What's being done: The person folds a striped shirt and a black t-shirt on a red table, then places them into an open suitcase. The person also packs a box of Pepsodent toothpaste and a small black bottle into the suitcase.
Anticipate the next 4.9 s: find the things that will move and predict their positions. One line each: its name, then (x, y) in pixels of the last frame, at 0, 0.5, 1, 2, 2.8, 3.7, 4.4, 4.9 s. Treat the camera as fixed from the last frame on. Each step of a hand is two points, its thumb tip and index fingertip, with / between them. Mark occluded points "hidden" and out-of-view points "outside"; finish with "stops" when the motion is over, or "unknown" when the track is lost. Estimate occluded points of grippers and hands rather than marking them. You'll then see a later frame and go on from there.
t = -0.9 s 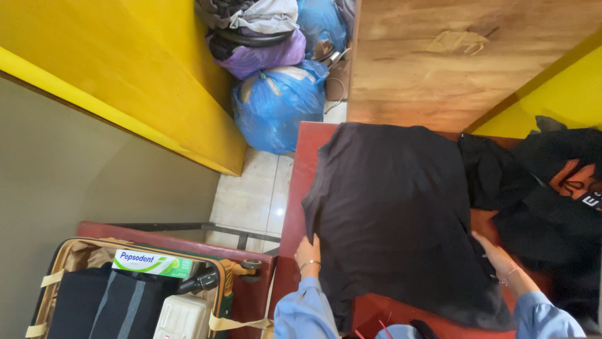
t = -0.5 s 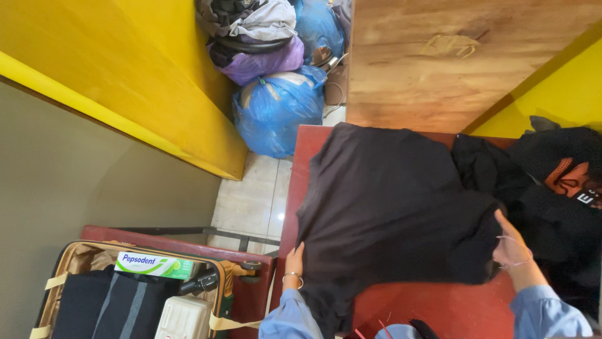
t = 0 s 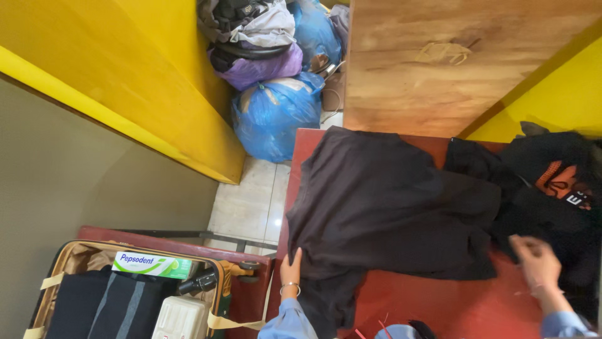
black t-shirt: (384, 215) (389, 223) (395, 219) (413, 222) (413, 234) (403, 226) (401, 211) (403, 213)
left hand: (300, 247)/(297, 249) (309, 268)/(306, 262) (319, 261)/(322, 258) (319, 269)/(313, 249) (310, 290)/(299, 278) (369, 250)/(361, 228) (326, 232)/(318, 215) (356, 234)/(354, 214)
right hand: (508, 232)/(518, 240) (483, 261)/(480, 269) (481, 257)/(477, 257) (516, 269)/(508, 266) (501, 308)/(527, 303) (420, 267)/(428, 242) (447, 243)/(455, 223) (407, 252)/(408, 231)

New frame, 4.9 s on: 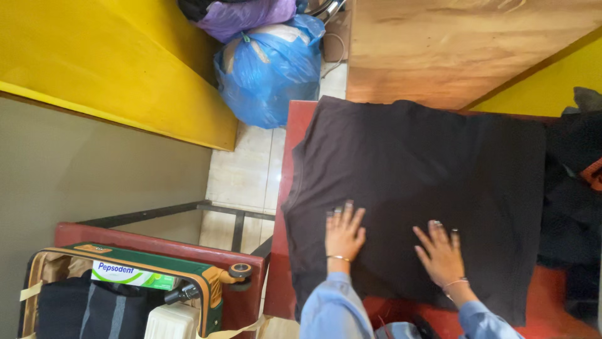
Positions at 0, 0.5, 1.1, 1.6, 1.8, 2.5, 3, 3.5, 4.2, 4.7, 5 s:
black t-shirt: (416, 205) (410, 209) (417, 219) (417, 221) (417, 222) (417, 218) (421, 215) (424, 220) (425, 230) (425, 234) (420, 228)
left hand: (361, 228)/(358, 207) (387, 263)/(384, 236) (344, 259)/(334, 238) (334, 277)/(324, 258) (352, 276)/(339, 254) (345, 266)/(340, 245) (327, 272)/(315, 254) (351, 289)/(344, 268) (339, 318)/(342, 300) (333, 331)/(331, 317) (338, 324)/(329, 309)
right hand: (418, 247)/(420, 224) (410, 260)/(419, 235) (462, 286)/(479, 261) (480, 304)/(495, 277) (461, 294)/(476, 270) (472, 293)/(486, 268) (503, 299)/(521, 272) (483, 314)/(492, 283) outside/(511, 321) outside/(507, 325) outside/(503, 322)

